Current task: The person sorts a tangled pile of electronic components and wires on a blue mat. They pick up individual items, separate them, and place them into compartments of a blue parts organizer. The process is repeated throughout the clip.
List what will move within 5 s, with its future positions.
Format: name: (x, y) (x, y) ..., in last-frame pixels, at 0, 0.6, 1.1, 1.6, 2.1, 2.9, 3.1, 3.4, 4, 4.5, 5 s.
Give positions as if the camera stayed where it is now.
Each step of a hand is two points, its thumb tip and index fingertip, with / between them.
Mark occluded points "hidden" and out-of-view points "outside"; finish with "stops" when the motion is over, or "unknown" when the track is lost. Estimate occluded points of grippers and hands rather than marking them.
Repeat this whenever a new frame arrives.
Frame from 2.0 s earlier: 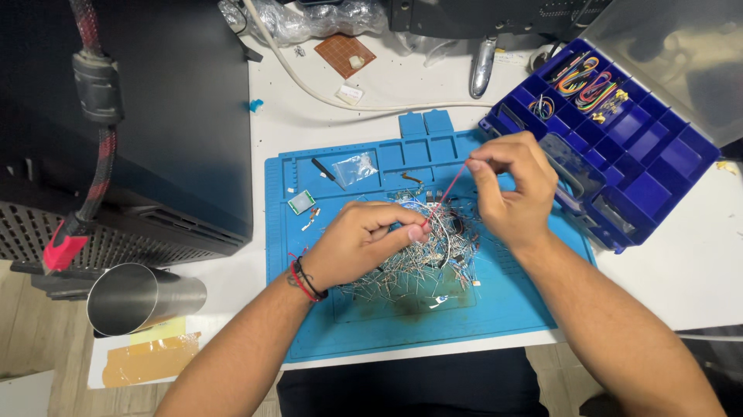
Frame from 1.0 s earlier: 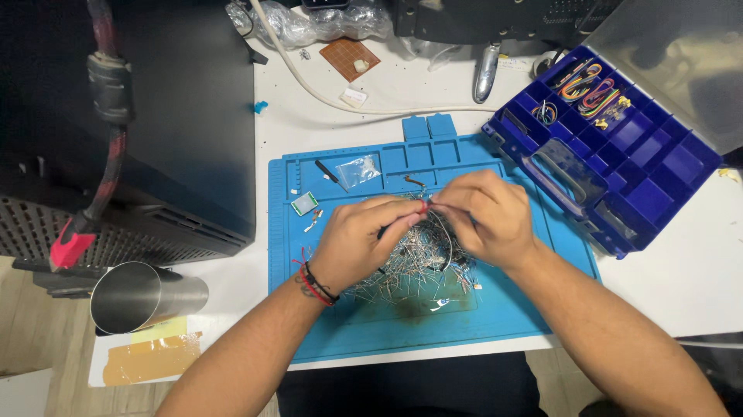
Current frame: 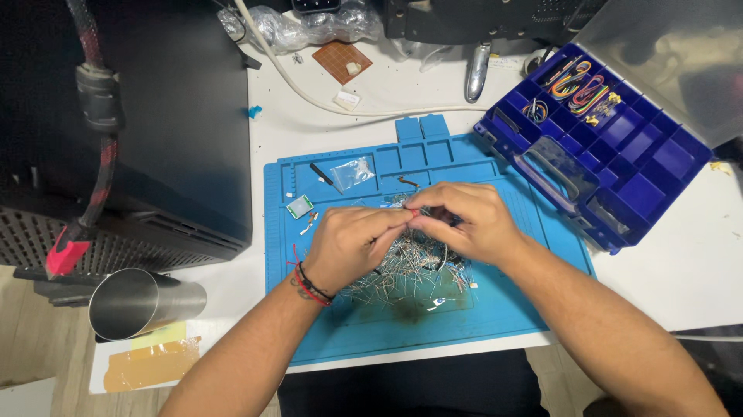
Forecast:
red wire: (416, 215) (420, 213) (418, 211) (419, 215) (532, 103) (532, 108) stops
left hand: (402, 223)/(415, 220) (405, 224)/(412, 223) (413, 222)/(414, 210) (409, 220)/(415, 220) (401, 209)/(403, 203) (359, 180)/(363, 176) (366, 188)/(368, 188) (396, 231)/(361, 239) (366, 244)/(376, 236) (390, 261)/(397, 251) (387, 260)/(385, 259)
right hand: (408, 217)/(405, 205) (412, 217)/(411, 208) (411, 216)/(412, 205) (411, 225)/(412, 210) (528, 104)/(538, 96) (526, 117)/(530, 114) (524, 120)/(528, 116) (524, 121)/(531, 109) (412, 269)/(405, 249) (419, 245)/(426, 243) (421, 258)/(423, 252)

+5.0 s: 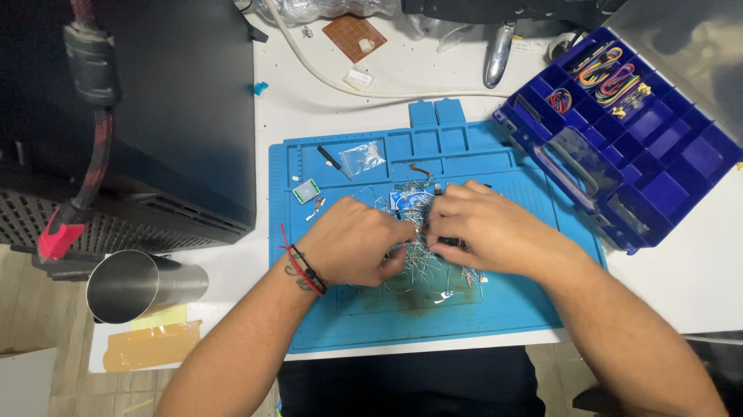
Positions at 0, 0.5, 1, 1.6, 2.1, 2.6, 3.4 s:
left hand: (397, 250)/(395, 249) (407, 241)/(397, 245) (414, 230)/(407, 227) (424, 217)/(426, 217) (420, 207)/(422, 204) (421, 210)/(422, 208) (426, 216)/(433, 212)
right hand: (431, 249)/(434, 243) (429, 249)/(432, 239) (426, 228)/(439, 230) (433, 216)/(433, 217) (437, 195)/(435, 195) (436, 204)/(433, 201) (437, 215)/(438, 218)

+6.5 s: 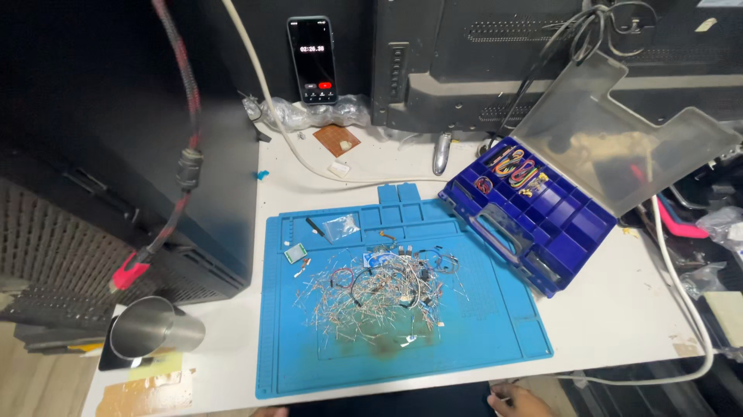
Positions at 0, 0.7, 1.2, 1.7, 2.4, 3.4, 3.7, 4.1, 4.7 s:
right hand: (488, 394)/(489, 391) (406, 249)/(406, 246) (402, 256)/(400, 256) (396, 272)/(400, 272) (396, 275)/(396, 272) (376, 282)/(382, 282) (375, 284)/(382, 284) (393, 269)/(392, 270) (406, 250)/(401, 250)

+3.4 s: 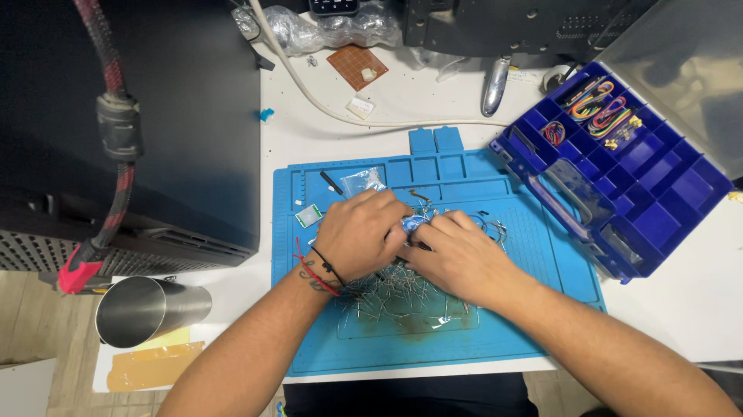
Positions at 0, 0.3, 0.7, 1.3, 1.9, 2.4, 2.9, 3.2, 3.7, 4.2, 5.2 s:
small dark component: hidden hidden hidden (433, 225) (431, 227) (464, 203) hidden hidden hidden hidden hidden
black wire: hidden hidden hidden hidden hidden hidden hidden hidden hidden (422, 220) (439, 212)
left hand: (399, 216)/(398, 222) (397, 215)/(397, 219) (415, 259)/(411, 243) (424, 235)/(425, 234) (424, 232)/(429, 229) (429, 237)/(433, 231) (430, 238)/(429, 233) (411, 217)/(417, 213) (395, 243)/(379, 240) (406, 239)/(395, 245) (426, 242)/(434, 253)
right hand: (407, 257)/(415, 257) (405, 259)/(415, 259) (430, 243)/(428, 244) (446, 220)/(440, 220) (437, 228)/(434, 221) (471, 200)/(466, 196) (535, 149)/(540, 130) (532, 152)/(533, 137) (446, 224)/(441, 215) (436, 236)/(431, 221) (473, 198)/(469, 194)

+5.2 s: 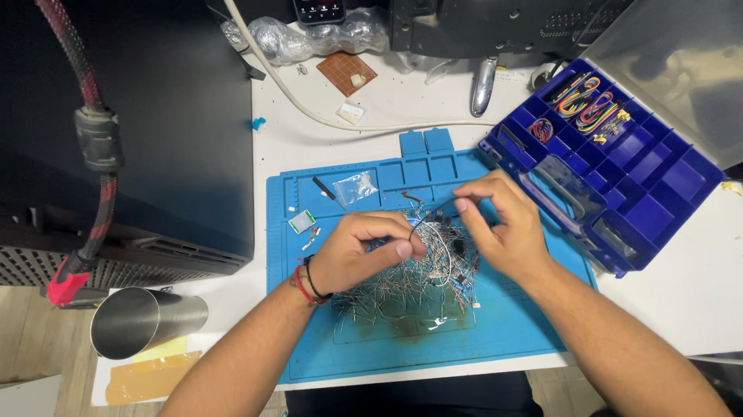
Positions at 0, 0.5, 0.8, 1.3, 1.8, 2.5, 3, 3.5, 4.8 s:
black wire: (427, 213) (406, 190) (388, 211) (443, 230) (437, 212) (417, 217) (426, 226) (430, 228) (434, 224)
left hand: (413, 243)/(423, 254) (365, 193)/(381, 184) (350, 178)/(360, 163) (412, 230)/(432, 224) (417, 237)/(432, 240) (409, 217)/(421, 202) (419, 233)/(436, 227) (419, 234)/(438, 227) (424, 231)/(432, 231)
right hand: (461, 198)/(457, 194) (443, 205)/(443, 203) (422, 250)/(427, 252) (470, 238)/(467, 237) (467, 189)/(465, 187) (431, 237)/(426, 237) (441, 220)/(422, 219) (429, 232)/(420, 217) (435, 229)/(431, 216)

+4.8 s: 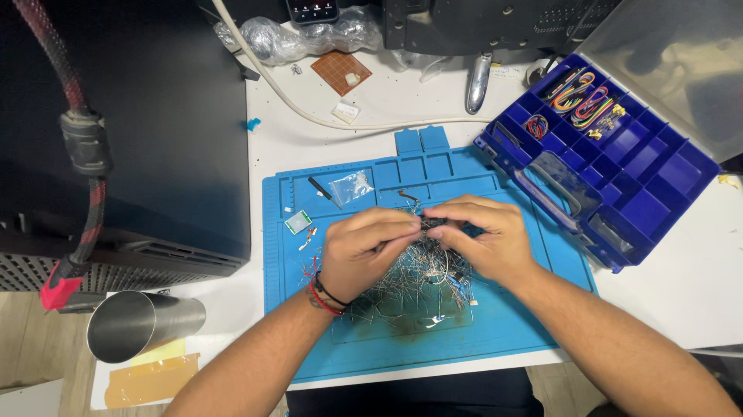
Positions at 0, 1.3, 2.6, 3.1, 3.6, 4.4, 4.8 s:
black wire: (428, 222) (542, 123) hidden hidden hidden (535, 129) (535, 129)
white wire: (443, 251) (443, 251) (443, 251) (443, 251) (443, 251) (439, 253) (435, 210)
left hand: (419, 230)/(427, 230) (416, 238)/(426, 230) (411, 234)/(426, 231) (394, 218)/(408, 212) (395, 227)/(386, 224) (393, 224)/(393, 221) (407, 225)/(414, 213)
right hand: (430, 228)/(426, 214) (543, 127)/(542, 116) (524, 147)/(528, 136) (513, 145)/(528, 128) (504, 148)/(535, 124) (425, 231)/(427, 224) (438, 215)/(443, 214)

